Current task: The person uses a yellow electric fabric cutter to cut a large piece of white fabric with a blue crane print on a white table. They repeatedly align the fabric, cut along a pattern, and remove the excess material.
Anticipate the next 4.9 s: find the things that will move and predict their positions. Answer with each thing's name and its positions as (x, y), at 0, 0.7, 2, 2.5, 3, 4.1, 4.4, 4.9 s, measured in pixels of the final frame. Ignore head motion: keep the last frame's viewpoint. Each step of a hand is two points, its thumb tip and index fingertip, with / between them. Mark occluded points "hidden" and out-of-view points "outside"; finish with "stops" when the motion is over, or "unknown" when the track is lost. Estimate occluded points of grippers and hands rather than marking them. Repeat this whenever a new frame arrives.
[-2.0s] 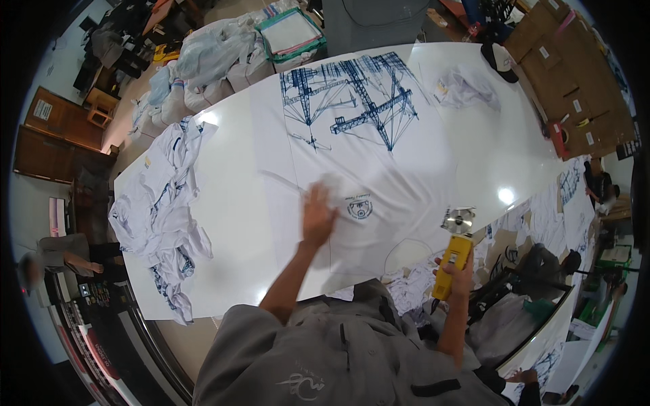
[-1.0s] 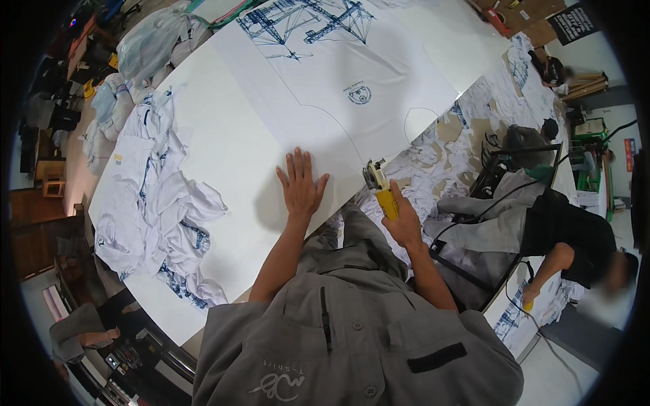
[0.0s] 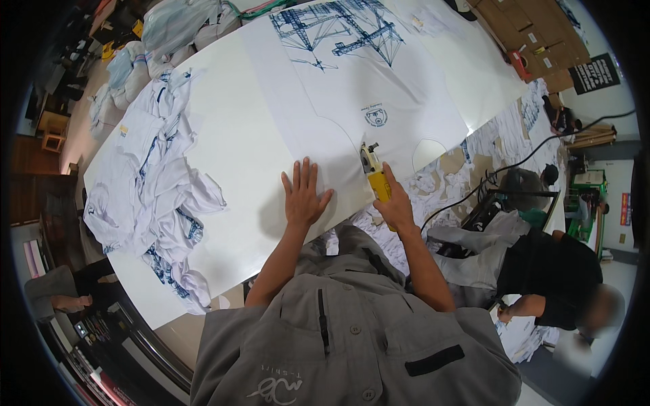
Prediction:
yellow electric fabric cutter: (376, 177) (362, 140) (338, 127) (328, 128) (313, 93) (278, 24) (270, 15) (329, 26)
white fabric offcut strip: hidden hidden hidden hidden hidden (296, 122) (296, 122) (299, 142)
left hand: (331, 190)/(312, 165) (332, 193)/(314, 167) (321, 184)/(305, 160) (312, 186)/(299, 160) (313, 188)/(300, 163) unknown
right hand: (378, 201)/(387, 162) (372, 168)/(370, 127) (354, 154)/(344, 115) (343, 159)/(344, 117) (326, 122)/(328, 84) (288, 46)/(293, 19) (279, 35)/(284, 10) (330, 46)/(345, 25)

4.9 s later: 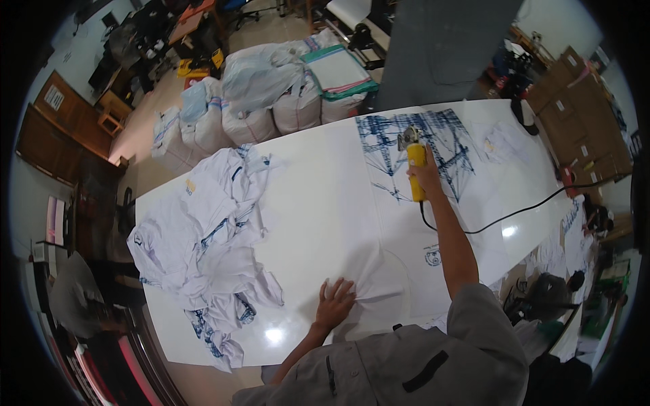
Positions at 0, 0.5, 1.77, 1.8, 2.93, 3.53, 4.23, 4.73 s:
yellow electric fabric cutter: (415, 157) (509, 206) (536, 201) stops
white fabric with blue crane print: (425, 213) (425, 213) (444, 233) (446, 236) hidden hidden hidden hidden
white fabric offcut strip: (361, 259) (352, 285) (359, 313) (358, 308) hidden hidden hidden hidden
white fabric with sleeve outlines and logos: (503, 142) (503, 142) (503, 142) (503, 142) (502, 143) (467, 200) (440, 251) (493, 236)
left hand: (353, 302)/(353, 294) (340, 315)/(337, 310) (361, 326)/(353, 320) (361, 324)/(351, 318) (478, 179)/(473, 163) (414, 249)/(409, 242) (338, 256)/(336, 253) (368, 244)/(355, 234)
right hand: (410, 172)/(427, 148) (502, 212)/(508, 204) (453, 281)/(452, 276) (455, 288)/(454, 282) (514, 303)/(514, 302) (495, 269)/(488, 269) (475, 242)/(469, 242) (529, 232)/(528, 207)

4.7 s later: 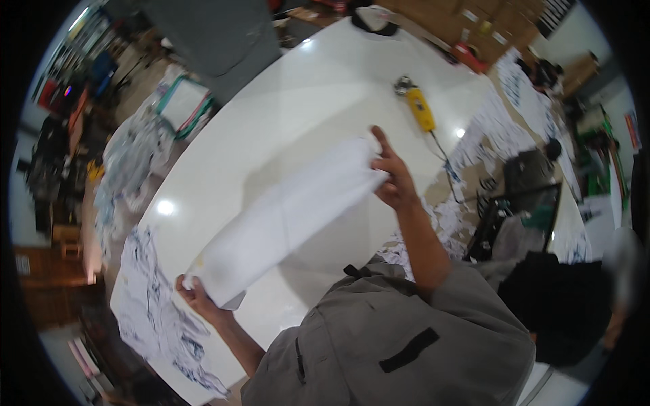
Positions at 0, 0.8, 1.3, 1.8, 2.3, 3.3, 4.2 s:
white fabric with sleeve outlines and logos: (284, 218) (292, 220) (264, 202) (250, 172) (256, 171) (281, 197) (278, 192)
left hand: (195, 278)/(187, 273) (265, 299)/(256, 293) (195, 260)/(169, 239) (149, 213)/(144, 209) (174, 273)/(154, 260) (221, 230)/(205, 230) (255, 281)/(233, 287)
right hand: (374, 167)/(366, 132) (355, 184)/(370, 178) (349, 202)/(322, 221) (345, 87)/(342, 87) (384, 88)/(378, 84) (320, 133)/(319, 117) (363, 172)/(363, 153)

